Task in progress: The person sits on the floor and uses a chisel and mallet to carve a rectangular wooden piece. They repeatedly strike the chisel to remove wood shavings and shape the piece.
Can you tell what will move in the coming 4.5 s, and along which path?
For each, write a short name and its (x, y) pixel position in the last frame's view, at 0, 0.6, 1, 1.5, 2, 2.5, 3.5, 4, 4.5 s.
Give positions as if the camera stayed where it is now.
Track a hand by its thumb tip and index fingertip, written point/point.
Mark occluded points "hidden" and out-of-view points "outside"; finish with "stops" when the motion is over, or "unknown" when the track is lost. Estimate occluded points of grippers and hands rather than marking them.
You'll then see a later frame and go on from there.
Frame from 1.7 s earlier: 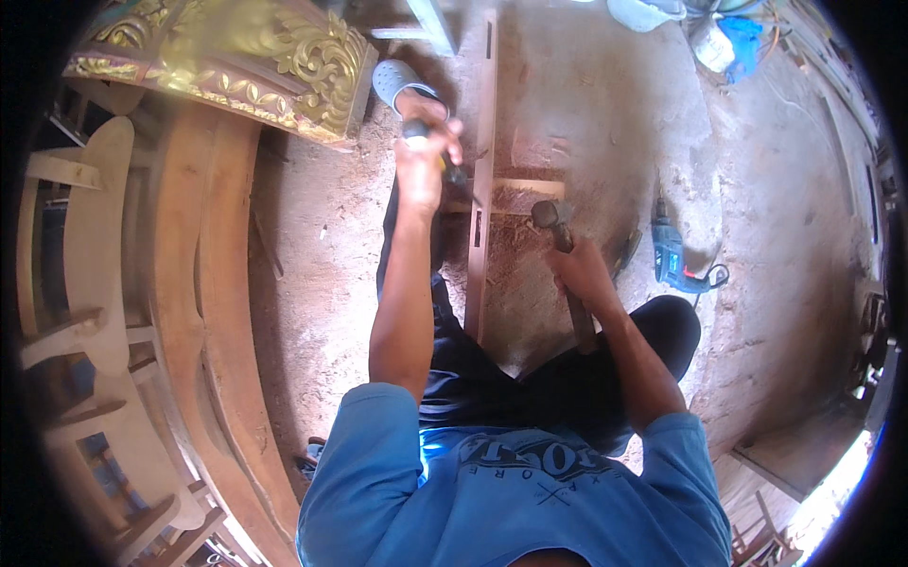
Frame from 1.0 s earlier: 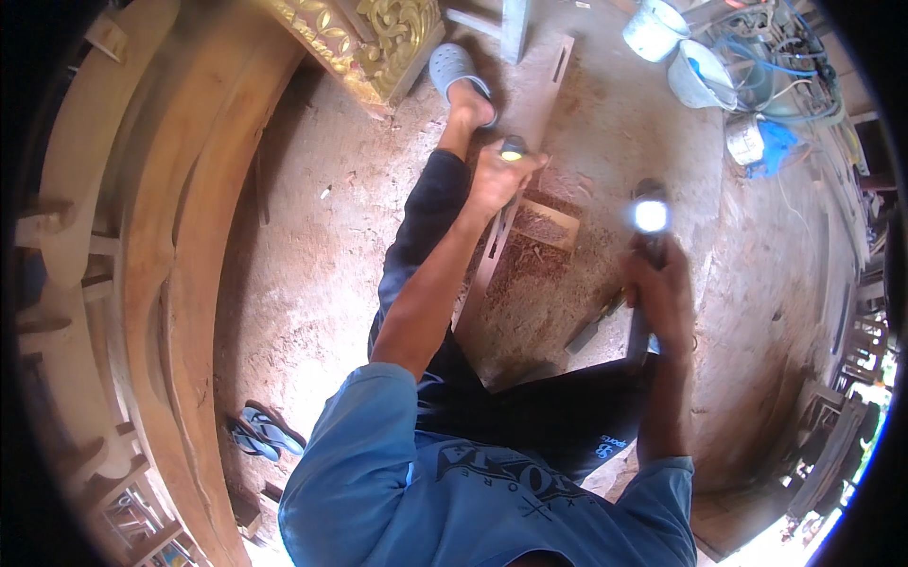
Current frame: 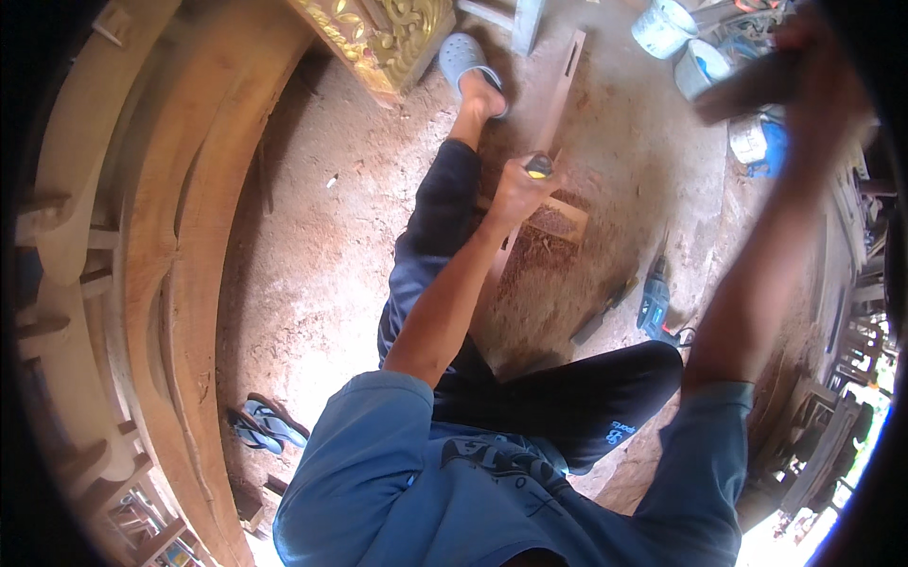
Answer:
metal hammer with wooden handle: (773, 78) (622, 283) (609, 280) (600, 284) (596, 285) (596, 288) (765, 199) (617, 264) (604, 274)
yellow and black handled chisel: (535, 174) (530, 170) (515, 202) (534, 144) (506, 145) (541, 155) (545, 184) (529, 210) (520, 172)
left hand: (561, 178)/(549, 181) (554, 174)/(542, 179) (549, 165)/(536, 169) (554, 138)/(531, 142) (531, 108)/(517, 116) (576, 155)/(561, 157) (571, 198)/(559, 199) (557, 192)/(547, 193) (563, 162)/(547, 172)
right hand: (746, 17)/(745, 16) (609, 286)/(612, 287) (595, 284)/(600, 285) (587, 293)/(592, 294) (583, 293)/(589, 291) (582, 296)/(588, 295) (739, 160)/(732, 161) (607, 265)/(615, 260) (592, 277)/(596, 281)

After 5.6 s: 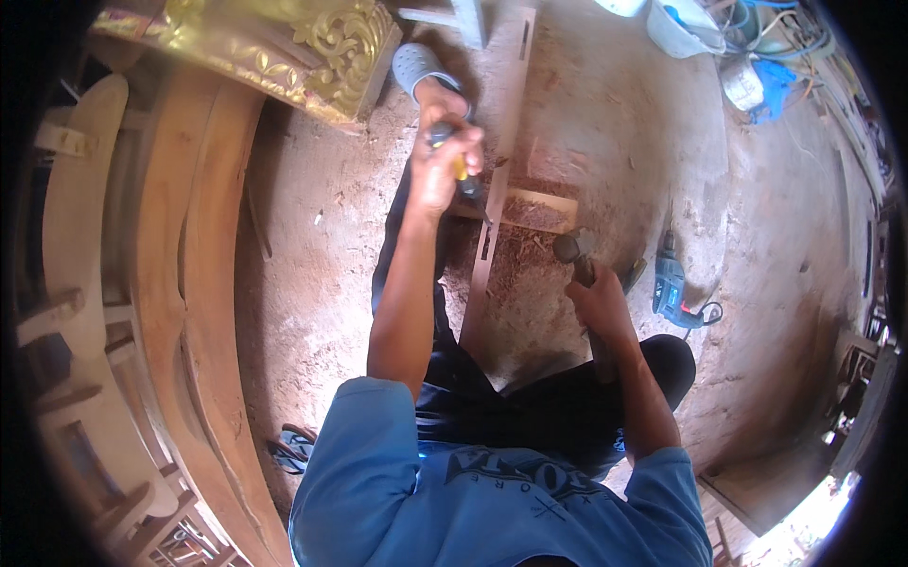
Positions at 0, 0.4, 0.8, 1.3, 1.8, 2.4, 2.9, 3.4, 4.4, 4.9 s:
metal hammer with wooden handle: (583, 275) (583, 280) (794, 161) (532, 133) (521, 158) (599, 260) (577, 272) (574, 271) (664, 279) (662, 260)
yellow and black handled chisel: (458, 166) (490, 158) (479, 158) (489, 160) (488, 187) (488, 219) (499, 148) (447, 193) (531, 294) (531, 294)
wide chisel with dark handle: (631, 276) (631, 276) (631, 276) (631, 276) (631, 276) (631, 276) (631, 276) (631, 276) (616, 307) (606, 285)
left hand: (480, 132)/(471, 139) (529, 156)/(517, 160) (526, 156)/(512, 162) (527, 157)/(517, 165) (526, 156)/(519, 163) (520, 228)/(504, 227) (524, 140)/(507, 157) (451, 131)/(446, 152) (625, 295)/(614, 287) (620, 261)/(616, 255)
right hand: (575, 285)/(580, 285) (575, 290)/(581, 287) (805, 104)/(779, 117) (546, 138)/(552, 114) (527, 152)/(532, 135) (587, 275)/(592, 274) (568, 285)/(574, 275) (567, 285)/(576, 270) (650, 272)/(653, 276) (651, 255)/(649, 262)

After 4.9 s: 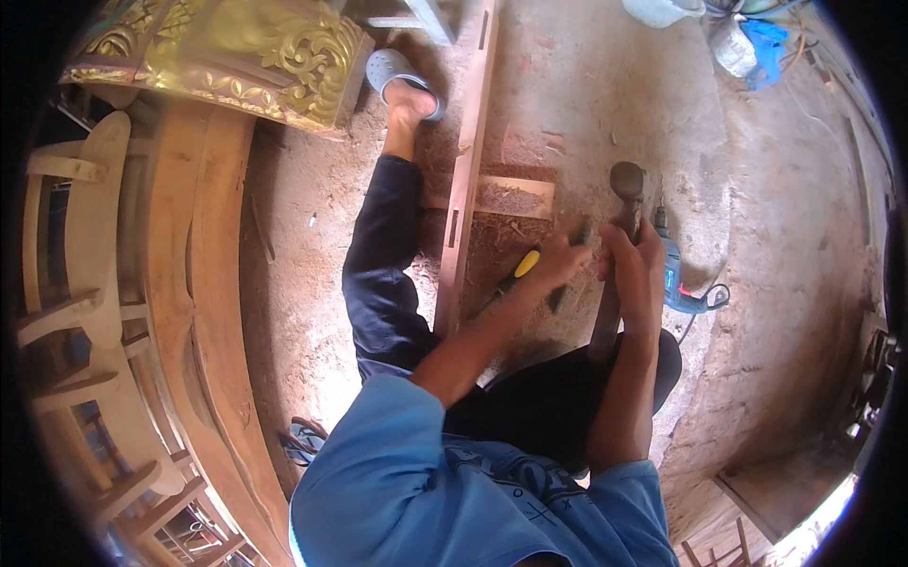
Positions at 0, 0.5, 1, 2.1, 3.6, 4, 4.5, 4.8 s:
metal hammer with wooden handle: (624, 231) (574, 246) (538, 296) (449, 227) (543, 270) (522, 258) (512, 282) (477, 278)
wide chisel with dark handle: (569, 264) (429, 192) (433, 208) (419, 237) (423, 158) (350, 165) (353, 209) (348, 222)
left hand: (596, 240)/(593, 235) (509, 204)/(513, 176) (498, 213)/(487, 199) (475, 231)/(470, 219) (470, 115)/(468, 137) (400, 122)/(392, 122) (422, 171)/(412, 177) (416, 182)/(409, 191)
right hand: (608, 226)/(610, 235) (556, 254)/(563, 254) (514, 303)/(525, 297) (442, 257)/(461, 217) (525, 274)/(527, 274) (506, 271)/(511, 270) (491, 292)/(500, 289) (455, 292)/(468, 286)

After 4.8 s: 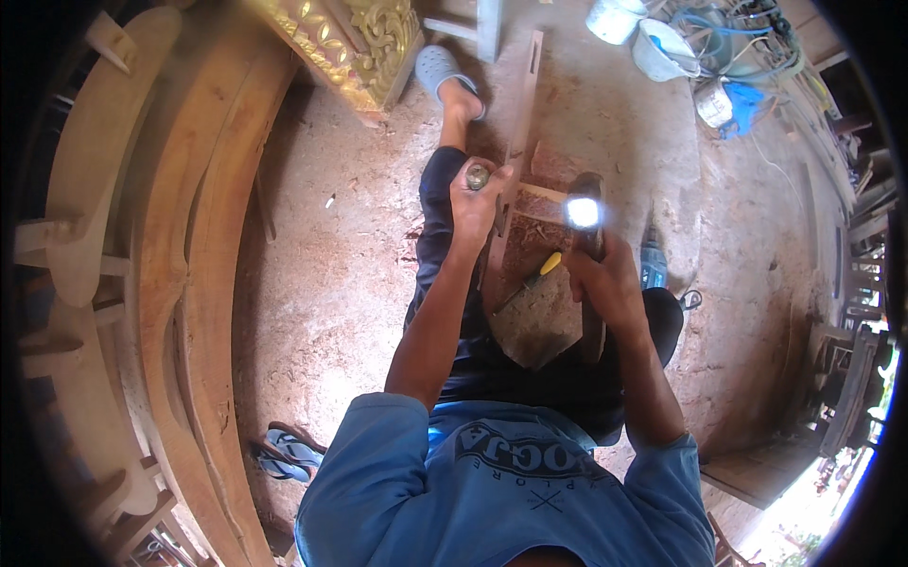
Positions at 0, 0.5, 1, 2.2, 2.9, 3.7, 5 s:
metal hammer with wooden handle: (589, 244) (585, 235) (495, 186) (544, 174) (539, 200) (584, 201) (591, 231)
wide chisel with dark handle: (480, 181) (481, 182) hidden (501, 201) (500, 201) (498, 201) (477, 171)
left hand: (508, 168)/(497, 175) (513, 172)/(501, 176) (503, 192)/(495, 177) (527, 196)/(518, 188) (527, 195)/(527, 188) (527, 197)/(518, 202) (509, 160)/(496, 164)
right hand: (569, 254)/(576, 251) (563, 253)/(566, 234) (506, 216)/(519, 193) (547, 200)/(568, 169) (543, 206)/(556, 176) (574, 226)/(583, 212) (577, 239)/(583, 243)

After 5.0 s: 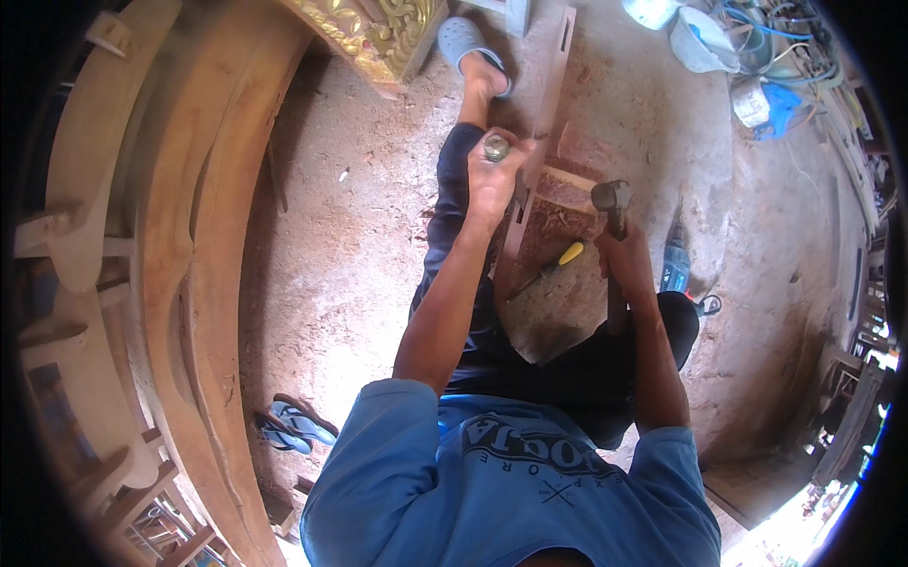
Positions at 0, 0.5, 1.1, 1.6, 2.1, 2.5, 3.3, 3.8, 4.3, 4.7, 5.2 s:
metal hammer with wooden handle: (616, 227) (606, 194) (545, 132) (604, 106) (675, 40) (549, 184) (620, 231) (606, 228) (603, 230) (654, 181) (728, 189)
wide chisel with dark handle: (498, 153) (504, 155) hidden hidden (533, 167) (531, 142) (527, 86) (561, 137) (564, 153) (552, 173) (545, 174)
left hand: (533, 144)/(519, 147) (540, 149)/(530, 152) (533, 155)/(526, 138) (549, 164)/(545, 153) (559, 169)/(553, 164) (540, 189)/(542, 174) (541, 53)/(538, 52) (596, 154)/(583, 151) (596, 170)/(579, 165) (575, 189)/(565, 180) (570, 193)/(553, 188)
right hand: (601, 234)/(607, 239) (595, 218)/(602, 209) (548, 180)/(558, 150) (599, 165)/(617, 116) (641, 130)/(665, 93) (559, 218)/(568, 192) (604, 239)/(607, 244) (592, 240)/(593, 248) (592, 240)/(591, 244) (614, 201)/(626, 189) (648, 190)/(656, 177)

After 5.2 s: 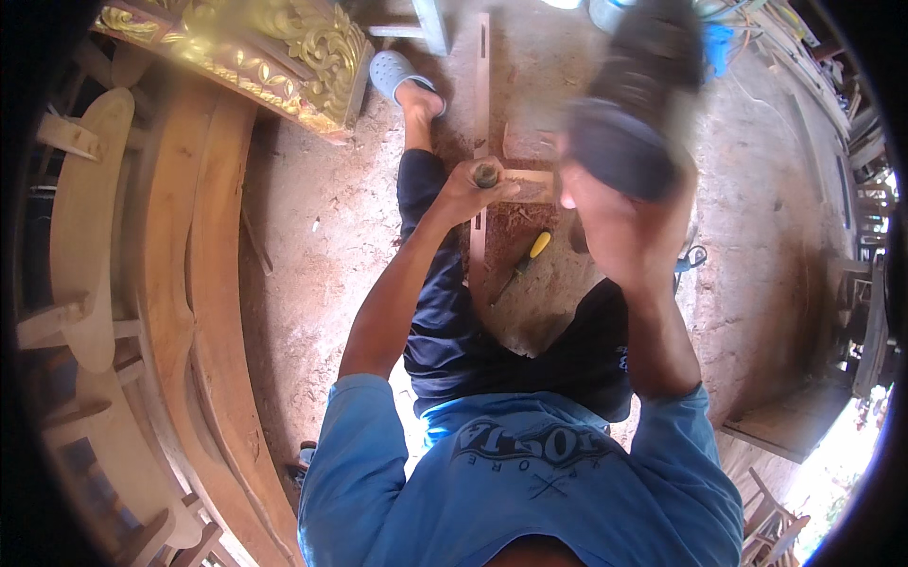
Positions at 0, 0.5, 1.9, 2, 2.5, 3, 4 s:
metal hammer with wooden handle: (631, 135) (554, 221) (649, 211) (697, 197) (577, 217) (638, 204) (612, 209)
yellow and black handled chisel: (525, 261) (525, 261) (525, 261) (525, 261) (525, 261) (519, 243) (502, 199)
wide chisel with dark handle: (485, 177) (497, 237) (493, 176) (495, 181) (505, 188) (552, 222) (554, 259)
left hand: (514, 188)/(497, 188) (517, 222)/(505, 217) (521, 178)/(506, 178) (522, 190)/(506, 186) (520, 201)/(513, 183) (561, 192)/(557, 199) (518, 173)/(497, 165)
right hand: (552, 163)/(559, 149) (543, 235)/(555, 220) (616, 221)/(622, 201) (640, 195)/(654, 179) (561, 229)/(571, 230) (626, 197)/(631, 202) (596, 209)/(602, 211)

